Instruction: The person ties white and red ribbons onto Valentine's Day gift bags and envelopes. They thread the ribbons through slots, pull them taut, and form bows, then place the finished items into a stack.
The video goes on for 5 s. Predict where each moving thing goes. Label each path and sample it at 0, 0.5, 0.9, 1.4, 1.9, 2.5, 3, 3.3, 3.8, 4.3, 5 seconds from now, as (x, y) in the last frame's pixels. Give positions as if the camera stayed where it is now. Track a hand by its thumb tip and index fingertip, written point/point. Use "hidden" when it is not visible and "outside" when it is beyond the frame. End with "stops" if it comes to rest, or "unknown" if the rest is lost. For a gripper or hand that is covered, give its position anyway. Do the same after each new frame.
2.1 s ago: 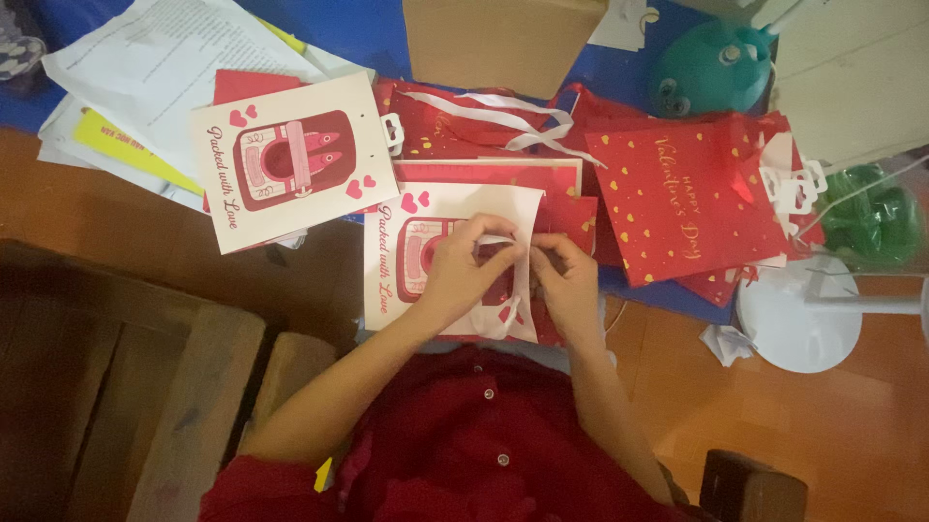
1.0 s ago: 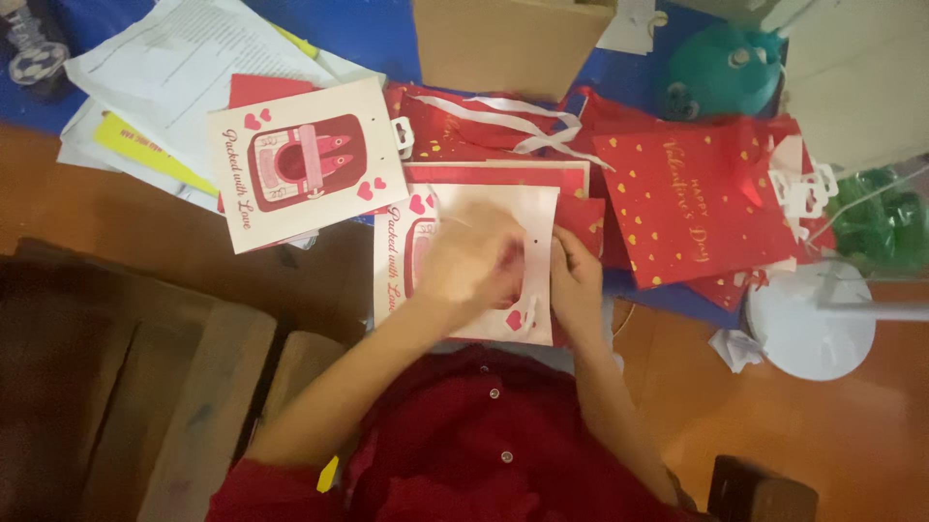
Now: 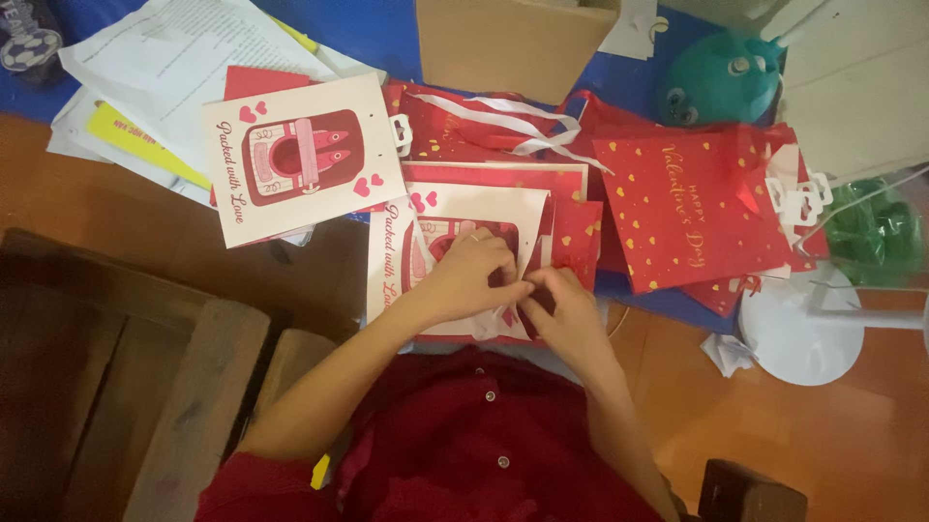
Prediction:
white ribbon: (493, 318) (493, 319) (496, 318) (492, 319) (527, 287) (531, 284) (539, 286) (537, 296) (516, 296) (531, 292) (535, 282)
left hand: (527, 293)/(498, 290) (525, 289)/(503, 279) (525, 291)/(508, 278) (513, 281)/(496, 273) (514, 281)/(499, 275) (510, 285)/(494, 277) stops
right hand: (523, 300)/(529, 287) (521, 302)/(526, 287) (525, 294)/(530, 284) (519, 301)/(523, 288) (538, 286)/(541, 273) (520, 296)/(527, 279) (536, 281)/(543, 269) (515, 300)/(519, 288) (515, 301)/(518, 286) (529, 307)/(525, 278) (543, 276)/(540, 272)

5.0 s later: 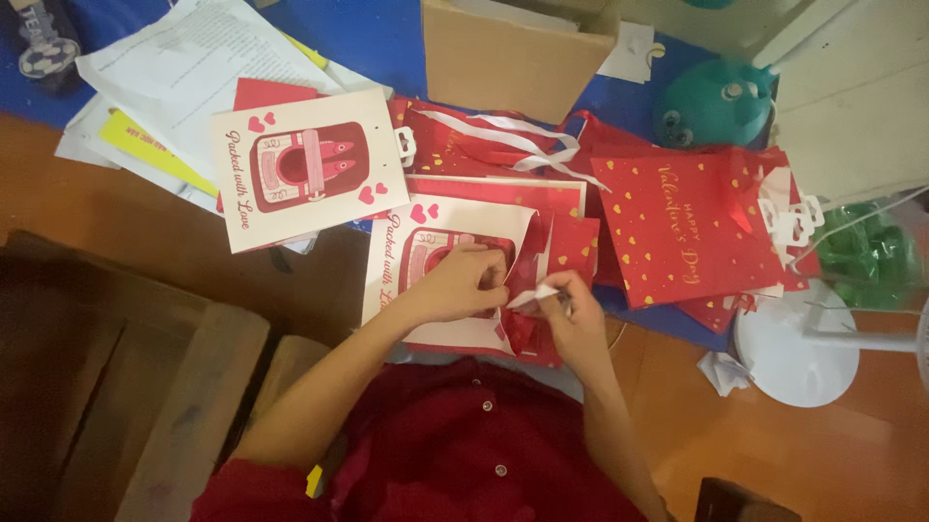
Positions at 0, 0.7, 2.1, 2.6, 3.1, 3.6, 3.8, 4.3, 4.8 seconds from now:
cream and red 'Packed with Love' gift bag: (449, 271) (449, 272) (452, 274) (453, 274) (452, 274) (450, 275) (456, 273) (531, 258) (471, 253)
white ribbon: (533, 296) (526, 297) (532, 305) (533, 305) (576, 224) (468, 144) stops
left hand: (503, 296)/(487, 289) (502, 298)/(487, 290) (504, 316)/(504, 314) (513, 313)/(499, 307) (516, 312)/(493, 306) (509, 295)/(489, 288) (506, 282)/(476, 282) (575, 458)/(549, 440) (525, 283)/(519, 273)
right hand: (540, 290)/(537, 286) (528, 297)/(529, 291) (522, 317)/(527, 301) (527, 316)/(529, 300) (577, 228)/(578, 214) (574, 228)/(547, 206) (556, 269)/(543, 231) (606, 254)/(621, 243) (536, 290)/(539, 279)

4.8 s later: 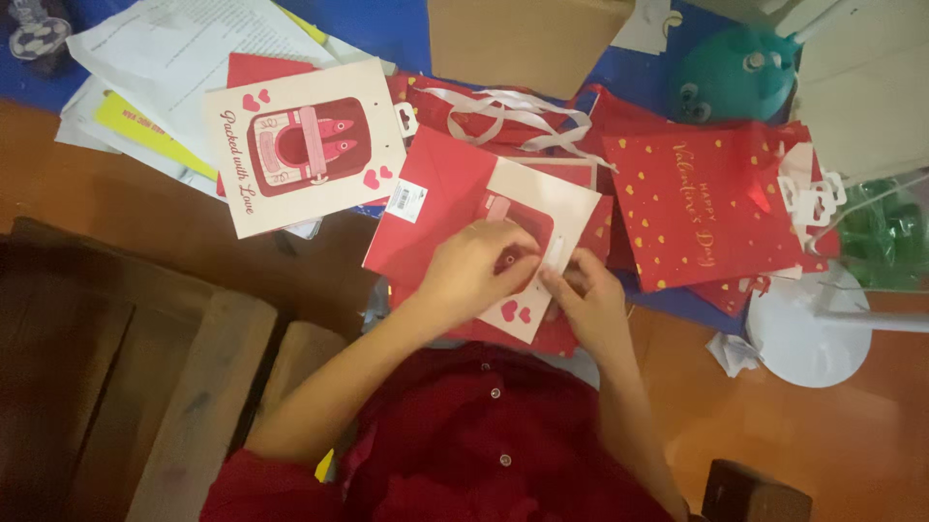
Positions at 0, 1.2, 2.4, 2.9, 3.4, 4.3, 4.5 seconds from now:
white ribbon: (553, 249) (543, 257) (515, 247) (519, 244) (503, 223) (498, 222) (496, 221)
left hand: (535, 266)/(529, 255) (518, 257)/(507, 258) (528, 251)/(530, 220) (533, 248)/(535, 227) (526, 235)/(520, 223) (517, 231)/(511, 230) (514, 227)/(510, 227)
right hand: (545, 273)/(548, 261) (567, 259)/(566, 274) (559, 251)/(552, 252) (554, 256)/(548, 258) (548, 255)/(544, 260) (548, 253)/(542, 257) (552, 250)/(547, 250)

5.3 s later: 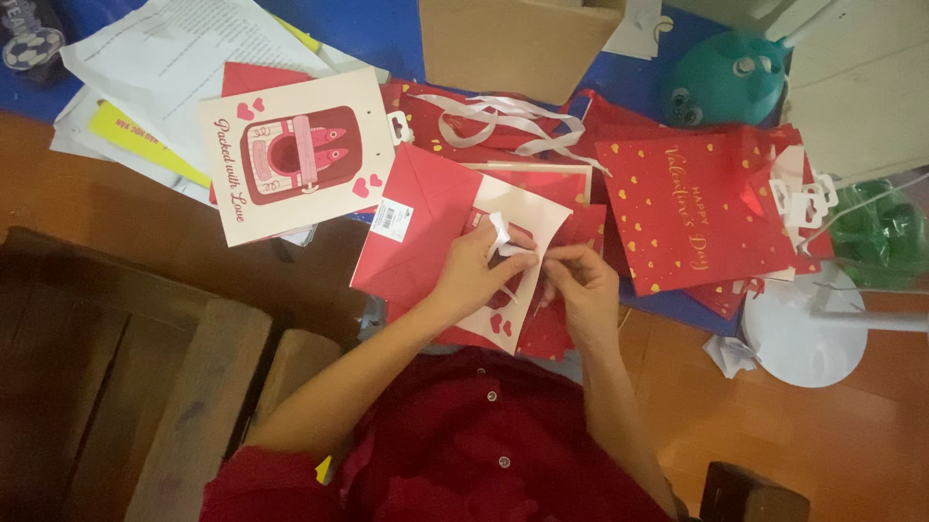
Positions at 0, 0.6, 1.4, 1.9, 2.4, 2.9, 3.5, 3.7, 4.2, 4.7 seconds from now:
white ribbon: (502, 235) (483, 218) (453, 202) (453, 206) (449, 209) (441, 223) (527, 284) (521, 285) (536, 292) (547, 305)
left hand: (531, 259)/(528, 246) (480, 218)/(481, 170) (516, 300)/(502, 287) (518, 296)/(502, 285) (520, 294)/(506, 283) (518, 299)/(506, 284) (510, 288)/(496, 277) stops
right hand: (549, 261)/(546, 258) (545, 255)/(541, 242) (532, 298)/(526, 284) (515, 297)/(522, 288) (533, 292)/(535, 290) (523, 299)/(523, 288) (526, 296)/(533, 278) (517, 299)/(523, 290) (519, 298)/(523, 290) (517, 298)/(522, 282)

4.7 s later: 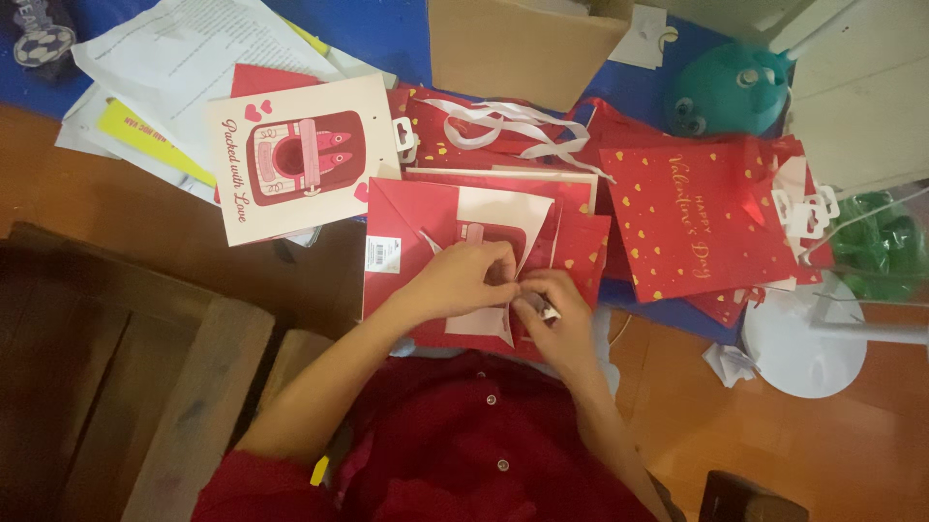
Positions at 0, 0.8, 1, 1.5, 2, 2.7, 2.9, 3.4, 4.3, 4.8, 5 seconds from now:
left hand: (515, 293)/(502, 280) (516, 296)/(502, 287) (515, 297)/(499, 284) (513, 296)/(504, 286) (505, 317)/(505, 303) (511, 307)/(499, 301) (511, 306)/(504, 301) (511, 293)/(502, 292) (511, 305)/(499, 299) (508, 302)/(506, 294) (512, 298)/(504, 293)
right hand: (519, 304)/(524, 287) (532, 294)/(534, 290) (530, 298)/(536, 282) (532, 298)/(533, 291) (540, 295)/(531, 284) (533, 299)/(528, 288) (545, 292)/(538, 287) (520, 319)/(523, 297) (532, 304)/(530, 293) stops

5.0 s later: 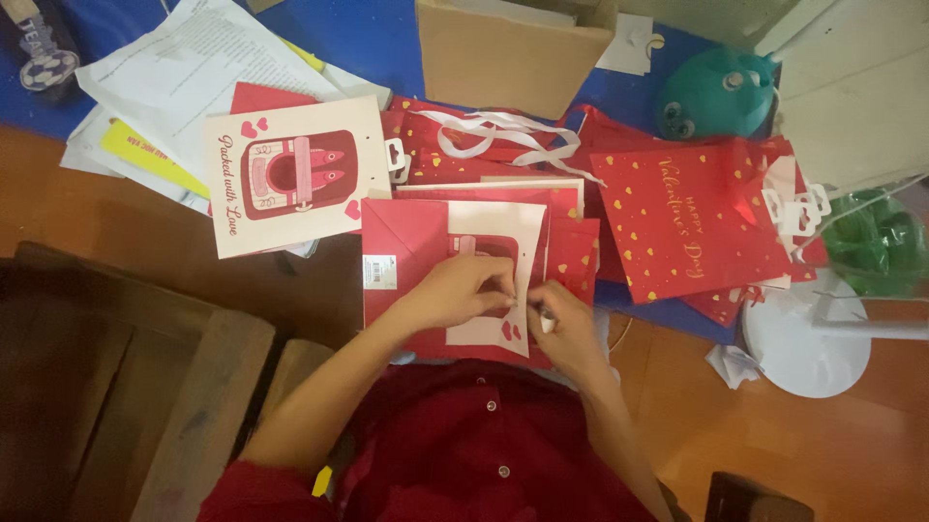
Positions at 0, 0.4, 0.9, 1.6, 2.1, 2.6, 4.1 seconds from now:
cream and red 'Packed with Love' gift bag: (450, 274) (451, 273) (450, 273) (451, 245) (444, 216) (293, 155) (293, 155)
white ribbon: (546, 322) (547, 319) (585, 267) (512, 134) stops
left hand: (509, 303)/(502, 298) (517, 315)/(513, 302) (513, 307)/(499, 298) (507, 259)/(493, 261) (535, 262)/(523, 248) (465, 246)/(455, 179) (545, 309)/(548, 247)
right hand: (524, 310)/(527, 301) (537, 301)/(536, 293) (577, 243)/(566, 236) (543, 255)/(560, 203) (577, 235)/(569, 214) (476, 190)/(476, 150) (521, 302)/(574, 243)

